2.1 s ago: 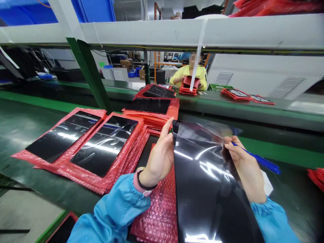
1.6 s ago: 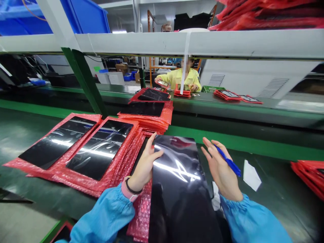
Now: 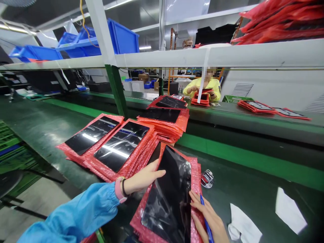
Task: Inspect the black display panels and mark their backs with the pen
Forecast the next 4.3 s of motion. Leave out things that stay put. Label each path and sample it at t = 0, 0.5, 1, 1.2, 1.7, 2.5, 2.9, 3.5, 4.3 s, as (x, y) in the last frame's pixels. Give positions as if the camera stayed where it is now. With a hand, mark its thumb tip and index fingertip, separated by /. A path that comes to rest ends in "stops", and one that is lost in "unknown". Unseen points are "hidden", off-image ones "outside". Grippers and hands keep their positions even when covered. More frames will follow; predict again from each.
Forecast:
blue pen: (207, 221) (208, 219) (213, 223) (218, 226) (213, 219) (217, 213) (271, 230) outside (295, 193)
black display panel: (169, 196) (116, 144) stops
red bubble-wrap sleeve: (166, 199) (118, 147) stops
black display panel: hidden (174, 195) (174, 195) (174, 195) (174, 193) (175, 192) (181, 173) (198, 156) (214, 156)
left hand: (166, 170)/(169, 163) (117, 132)/(119, 130) (117, 134)/(116, 130) (125, 137)/(122, 124) (159, 182)/(160, 174) (172, 187)/(174, 174) (171, 159)/(171, 149) (181, 144)/(177, 129) (191, 160)/(211, 162)
right hand: (194, 214)/(190, 206) (195, 212)/(191, 203) (200, 210)/(194, 201) (210, 211)/(198, 189) (185, 202)/(197, 219) (198, 194)/(194, 206) (237, 184)/(223, 178) (239, 172)/(236, 186) (270, 169)/(225, 159)

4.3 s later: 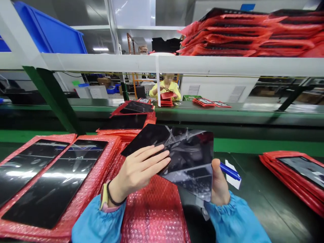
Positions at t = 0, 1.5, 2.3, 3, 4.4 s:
blue pen: (229, 171) (206, 202) (228, 201) (225, 190) (216, 201)
black display panel: (177, 157) (155, 146) (143, 160) (157, 173) (161, 174)
left hand: (158, 167)/(175, 163) (111, 139)/(113, 140) (102, 139)/(103, 143) (123, 144)/(126, 148) (133, 164)/(142, 173)
right hand: (213, 158)/(186, 156) (175, 203)/(171, 155) (187, 189)/(178, 174) (188, 169)/(181, 163) (188, 188)/(202, 181)

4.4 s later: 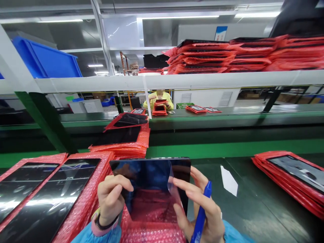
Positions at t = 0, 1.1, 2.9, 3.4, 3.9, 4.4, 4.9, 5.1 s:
blue pen: (202, 213) (220, 181) (218, 172) (217, 172) (202, 170) (191, 180) (193, 189) (194, 219)
black display panel: (151, 189) (178, 202) (178, 213) (178, 213) (169, 210) (146, 228) (147, 232) (147, 232)
left hand: (123, 182)/(132, 191) (157, 216)/(125, 180) (139, 159)/(143, 147) (141, 159)/(144, 147) (153, 170)/(143, 149) (133, 182)/(132, 171) (135, 189)/(131, 176) (122, 197)/(122, 190)
right hand: (178, 202)/(186, 193) (196, 167)/(205, 161) (194, 161)/(199, 158) (187, 161)/(194, 155) (179, 163)/(185, 152) (178, 174)/(178, 170) (178, 179)/(180, 173) (179, 199)/(176, 193)

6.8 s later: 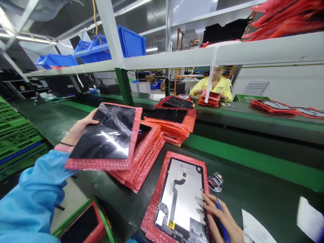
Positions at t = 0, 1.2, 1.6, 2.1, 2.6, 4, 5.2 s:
blue pen: (222, 220) (222, 213) (228, 229) (220, 229) (228, 224) outside (291, 212)
red bubble-wrap sleeve: (109, 138) (104, 133) (111, 133) stops
black display panel: (183, 201) (183, 201) (183, 201) (183, 201) (183, 199) (198, 160) (194, 152)
left hand: (101, 119)/(105, 111) (109, 120)/(107, 115) (161, 186)/(163, 176) (166, 189)/(170, 178) (173, 180)/(169, 175) (188, 141)/(181, 130) (185, 138)/(180, 128)
right hand: (210, 215)/(204, 208) (228, 216)/(211, 195) (197, 202)/(201, 212) (193, 212)/(203, 227) (197, 204)/(203, 218) (241, 175)/(233, 174) (233, 163)/(226, 169)

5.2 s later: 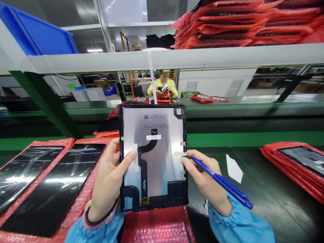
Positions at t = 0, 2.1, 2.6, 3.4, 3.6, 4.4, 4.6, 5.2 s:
blue pen: (222, 182) (236, 176) (198, 191) (231, 198) (234, 192) (211, 210) (199, 205) (217, 211)
black display panel: (153, 157) (185, 162) (156, 146) (142, 162) (144, 162) (151, 181) (150, 181) (158, 177)
left hand: (138, 149)/(132, 139) (136, 141)/(137, 143) (111, 138)/(113, 136) (101, 141)/(102, 144) (103, 141)/(104, 145) (111, 151)/(121, 160) (113, 153)/(122, 162) (127, 167)/(138, 174)
right hand: (183, 157)/(181, 163) (211, 171)/(199, 151) (168, 204)/(159, 160) (184, 181)/(170, 171) (188, 177)/(181, 175) (165, 201)/(161, 167) (165, 201)/(176, 150) (186, 191)/(196, 207)

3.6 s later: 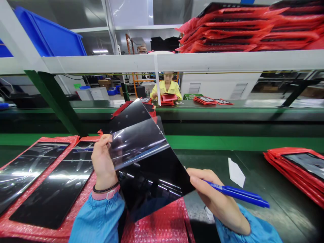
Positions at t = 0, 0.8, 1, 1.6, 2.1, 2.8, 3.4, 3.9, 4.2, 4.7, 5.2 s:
blue pen: (235, 193) (212, 209) (200, 204) (218, 210) (251, 206) (233, 165) (231, 160) (232, 161) (234, 163) (217, 154) (202, 183)
black display panel: (147, 161) (154, 180) (153, 179) (161, 176) (173, 181) (190, 178) (188, 190) (188, 195) (190, 196) (189, 196) (154, 209)
left hand: (108, 139)/(109, 143) (117, 149)/(126, 157) (119, 150)/(127, 160) (132, 165)/(141, 171) (148, 173)/(154, 172) (174, 198)/(137, 165) (153, 177)/(159, 143) (148, 149)/(153, 135) (150, 148)/(154, 134) (154, 149)/(155, 134) (139, 165)/(137, 156)
right hand: (190, 177)/(183, 175) (168, 198)/(164, 166) (167, 199)/(179, 151) (188, 191)/(198, 204) (213, 179)/(230, 199) (209, 153)/(219, 146) (206, 150)/(213, 142) (209, 152)/(214, 142) (206, 149)/(210, 142) (193, 149)/(200, 134) (185, 170)/(186, 161)

